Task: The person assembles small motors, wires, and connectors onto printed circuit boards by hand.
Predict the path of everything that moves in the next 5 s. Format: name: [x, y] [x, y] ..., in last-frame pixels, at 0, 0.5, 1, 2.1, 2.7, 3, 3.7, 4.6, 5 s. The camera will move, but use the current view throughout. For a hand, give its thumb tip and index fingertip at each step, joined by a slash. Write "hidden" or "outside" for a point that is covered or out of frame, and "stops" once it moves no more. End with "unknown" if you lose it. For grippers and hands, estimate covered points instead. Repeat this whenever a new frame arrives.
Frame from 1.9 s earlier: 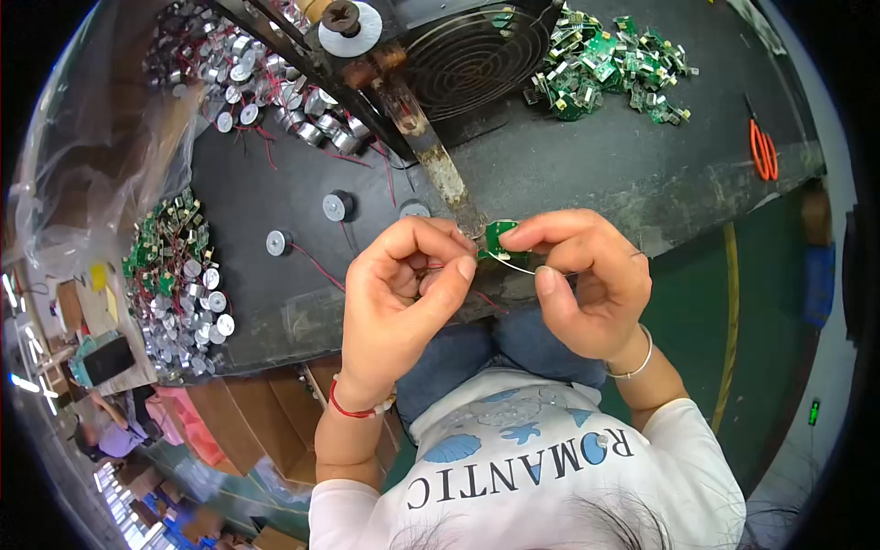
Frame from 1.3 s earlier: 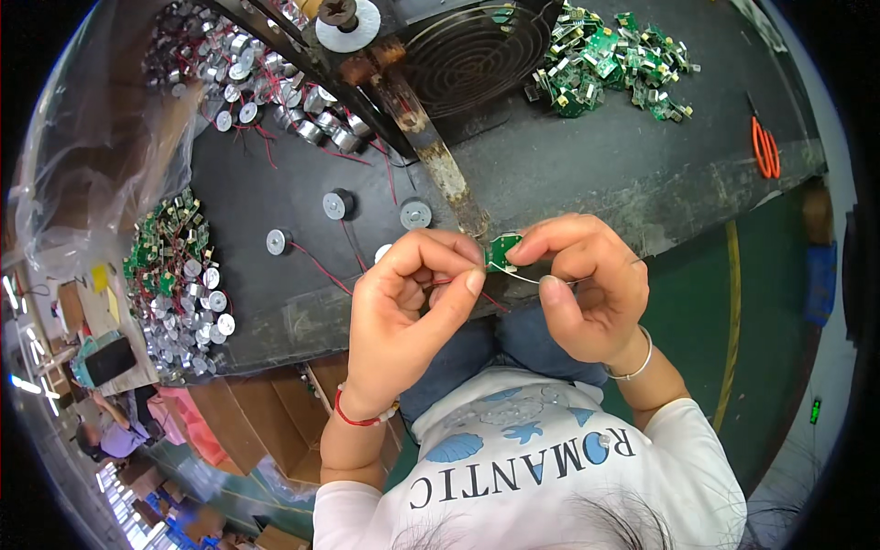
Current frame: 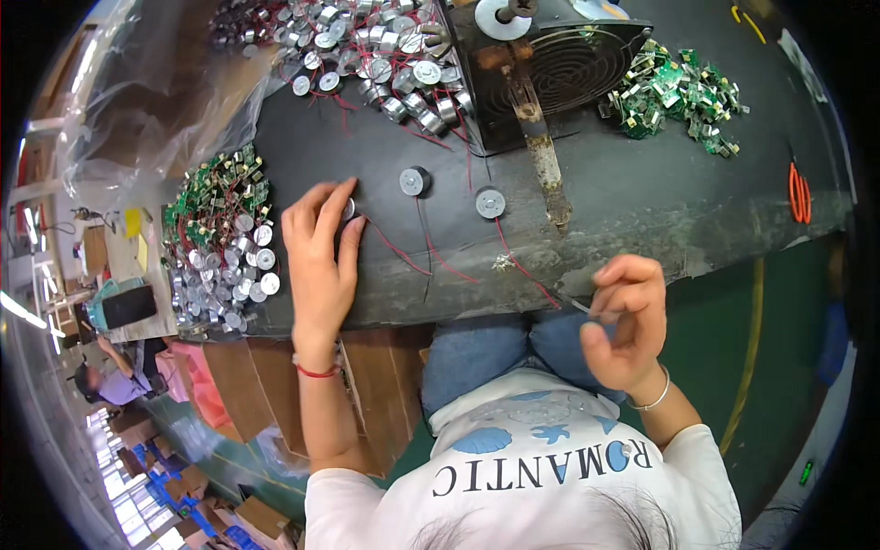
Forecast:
thin silver solder wire: [580, 307] [575, 368] hidden [606, 267] [572, 282] [580, 264] [581, 261] [575, 256] [574, 266]
round silver motor with wires: [346, 209] [478, 366] hidden [426, 260] hidden hidden hidden hidden hidden
small green circuit board: hidden hidden [702, 136] [604, 235] [564, 254] [571, 242] [569, 246] [566, 245] [562, 250]
left hand: [355, 217]/[347, 188] [486, 369]/[484, 344] [448, 243]/[446, 246] [512, 274]/[508, 269] [537, 264]/[530, 259] [539, 250]/[529, 247] [541, 259]/[535, 248] [538, 256]/[533, 245] [536, 258]/[528, 251]
right hand: [582, 322]/[605, 312] [559, 354]/[588, 349] [703, 147]/[718, 144] [602, 250]/[629, 275] [592, 285]/[602, 290] [594, 267]/[606, 272] [590, 265]/[603, 268] [587, 259]/[600, 262] [580, 267]/[594, 270]

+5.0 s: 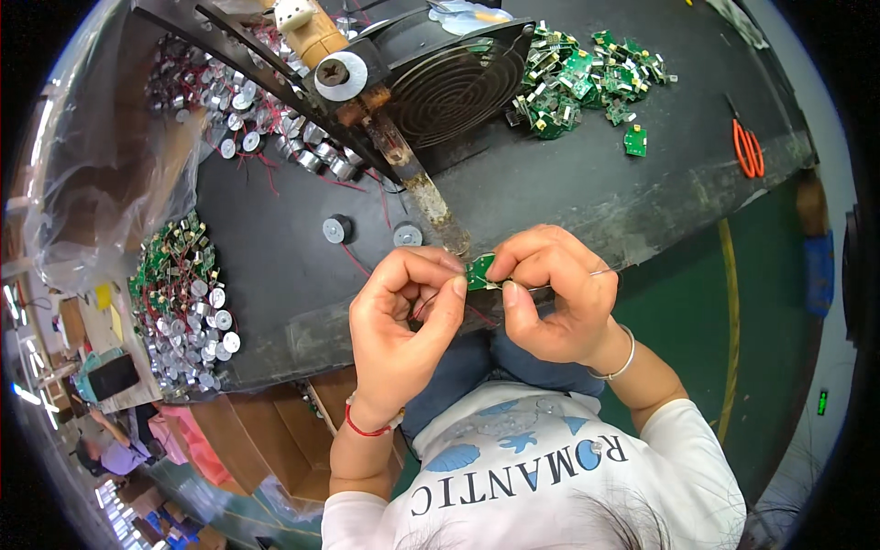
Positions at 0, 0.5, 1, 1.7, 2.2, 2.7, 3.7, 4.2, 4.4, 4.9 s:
thin silver solder wire: [498, 286] [529, 314] [500, 367] [553, 281] [583, 223] [519, 298] [500, 281] [500, 282] [495, 279] [525, 295]
round silver motor with wires: [337, 230] [337, 230] [370, 273] hidden hidden hidden hidden hidden hidden hidden
small green circuit board: [635, 140] [635, 140] [635, 140] [635, 140] [582, 202] [522, 266] [490, 253] [487, 265] [486, 266] [467, 287]
left hand: [459, 285]/[449, 280] [223, 267]/[209, 230] [381, 286]/[358, 265] [469, 387]/[466, 388] [288, 286]/[293, 273] [428, 299]/[422, 299] [459, 275]/[451, 271] [460, 286]/[457, 281] [459, 283]/[454, 280] [437, 304]/[430, 306]
right hand: [505, 284]/[518, 286] [548, 322]/[557, 328] [511, 359]/[528, 351] [556, 274]/[581, 278] [580, 213]/[594, 222] [527, 280]/[548, 293] [518, 285]/[538, 290] [514, 286]/[529, 288] [511, 285]/[523, 286] [537, 299]/[549, 294]

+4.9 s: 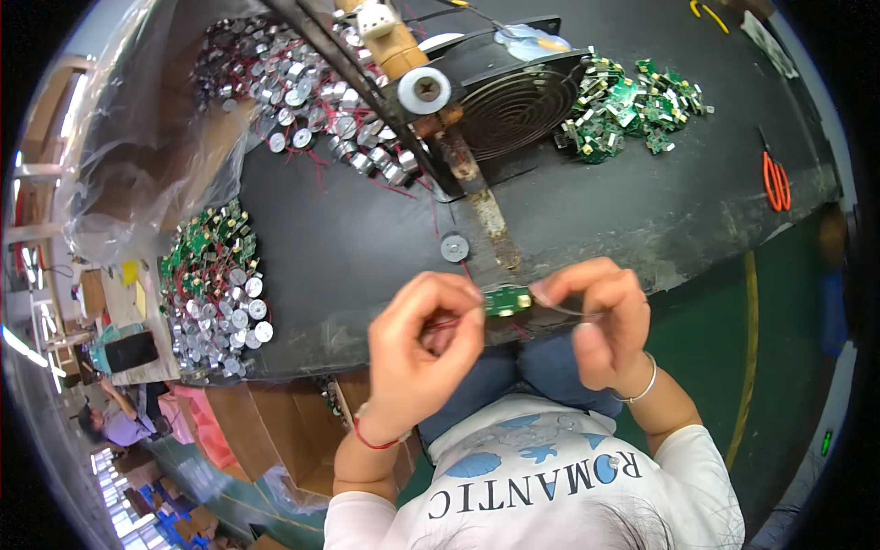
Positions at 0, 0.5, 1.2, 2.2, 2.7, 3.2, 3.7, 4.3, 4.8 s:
thin silver solder wire: [561, 311] [542, 352] hidden [584, 286] [531, 326] [540, 296] [543, 300] [541, 291] hidden
round silver motor with wires: [454, 247] [454, 247] hidden [385, 311] hidden hidden hidden hidden [271, 329]
small green circuit board: hidden hidden hidden [555, 273] [523, 290] [530, 272] [530, 275] [532, 274] hidden
left hand: [476, 314]/[469, 315] [459, 271]/[454, 223] [447, 356]/[435, 355] [472, 311]/[467, 307] [499, 309]/[493, 304] [502, 291]/[493, 284] [502, 297]/[493, 291] [508, 279]/[496, 281] [236, 275]/[230, 275]
right hand: [572, 316]/[583, 311] [559, 358]/[581, 352] [572, 298]/[584, 308] [559, 290]/[585, 295] [538, 325]/[564, 328] [559, 295]/[574, 305] [558, 301]/[576, 311] [550, 298]/[567, 305] [588, 310]/[587, 315]

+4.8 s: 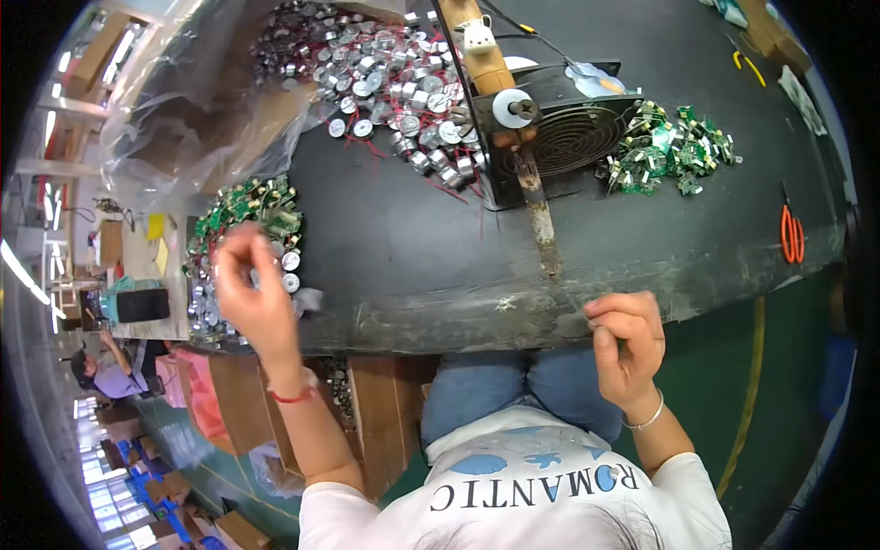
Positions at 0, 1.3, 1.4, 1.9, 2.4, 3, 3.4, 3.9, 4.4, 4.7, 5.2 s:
thin silver solder wire: hidden hidden [623, 245] [647, 197] [557, 338] [563, 314] [571, 301] [568, 310] [563, 303] [566, 319] [598, 335]
round silver motor with wires: hidden hidden hidden [353, 290] [433, 301] hidden hidden hidden hidden hidden hidden
small green circuit board: hidden hidden hidden hidden [548, 308] [559, 290] [570, 278] [558, 290] [560, 289] [553, 300] hidden
left hand: [284, 241]/[278, 240] [493, 366]/[491, 358] [430, 317]/[426, 311] [402, 292]/[399, 292] [505, 318]/[502, 311] [533, 303]/[530, 296] [538, 292]/[533, 281] [533, 299]/[525, 292] [537, 293]/[527, 289] [525, 302]/[513, 303] [391, 226]/[381, 207]
right hand: [608, 325]/[607, 330] [594, 309]/[612, 322] [640, 246]/[652, 257] [660, 203]/[670, 208] [565, 343]/[584, 344] [584, 317]/[594, 324] [588, 303]/[599, 311] [580, 313]/[596, 321] [576, 308]/[590, 317] [581, 319]/[591, 321] [618, 339]/[614, 342]

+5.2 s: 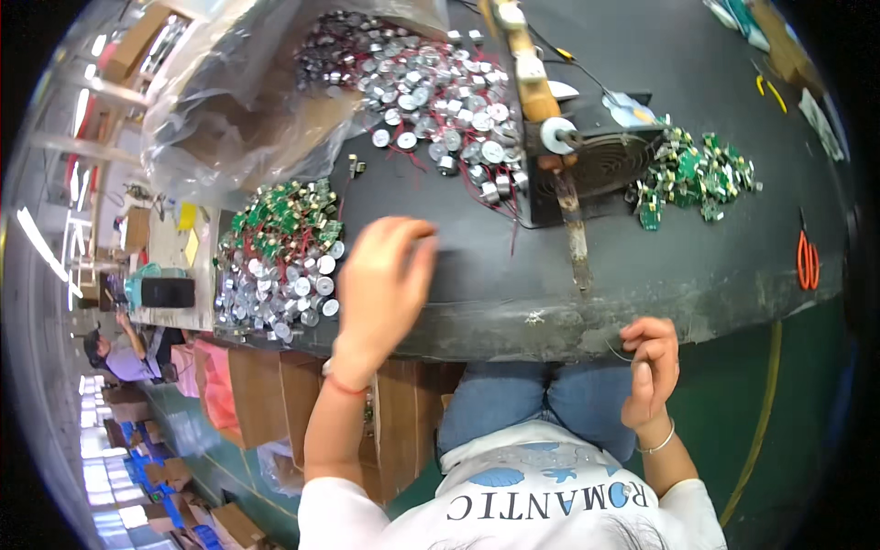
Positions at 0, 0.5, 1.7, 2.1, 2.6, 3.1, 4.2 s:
thin silver solder wire: [619, 355] hidden [578, 331] [574, 359] [597, 325] [595, 329] [612, 310]
round silver motor with wires: hidden [546, 376] [449, 303] [472, 310] hidden hidden hidden
small green circuit board: hidden hidden hidden [573, 325] [593, 303] [589, 305] [421, 255]
left hand: [428, 238]/[419, 219] [533, 386]/[533, 364] [519, 322]/[518, 320] [549, 333]/[546, 328] [564, 311]/[558, 304] [563, 315]/[558, 307] [398, 270]/[389, 261]
right hand: [638, 359]/[634, 362] [575, 378]/[588, 369] [590, 329]/[621, 340] [593, 352]/[604, 358] [615, 327]/[623, 335] [611, 328]/[621, 335] [634, 331]/[629, 332]

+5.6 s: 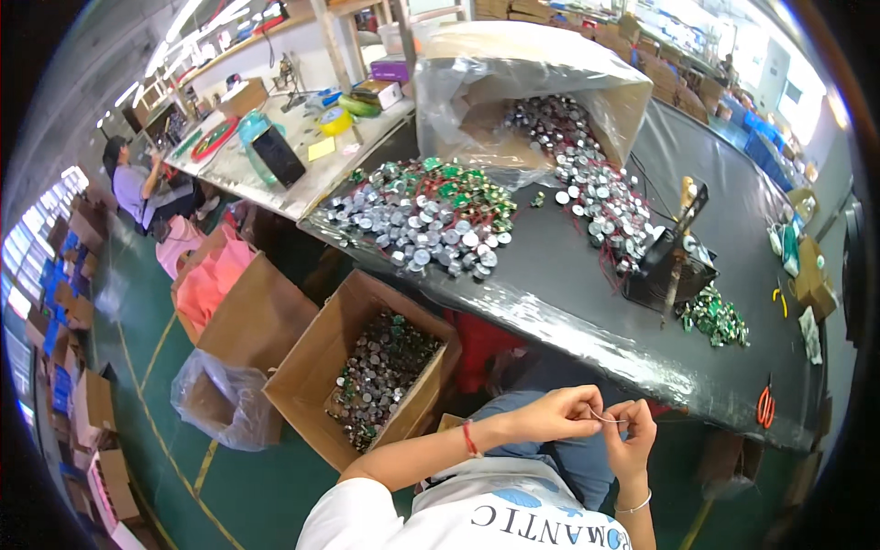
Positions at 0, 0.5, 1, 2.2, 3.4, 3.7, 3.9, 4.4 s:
left hand: [595, 430]/[595, 419] [567, 401]/[563, 398] [535, 374]/[535, 373] [562, 422]/[558, 426] [558, 435]/[557, 436] [556, 436]/[554, 438] [550, 431]/[548, 433] [536, 420]/[537, 422]
right hand: [602, 414]/[620, 423] [582, 400]/[597, 407] [544, 383]/[563, 394] [690, 338]/[703, 328] [690, 360]/[692, 348] [698, 357]/[701, 354] [708, 359]/[710, 363] [710, 360]/[712, 363]

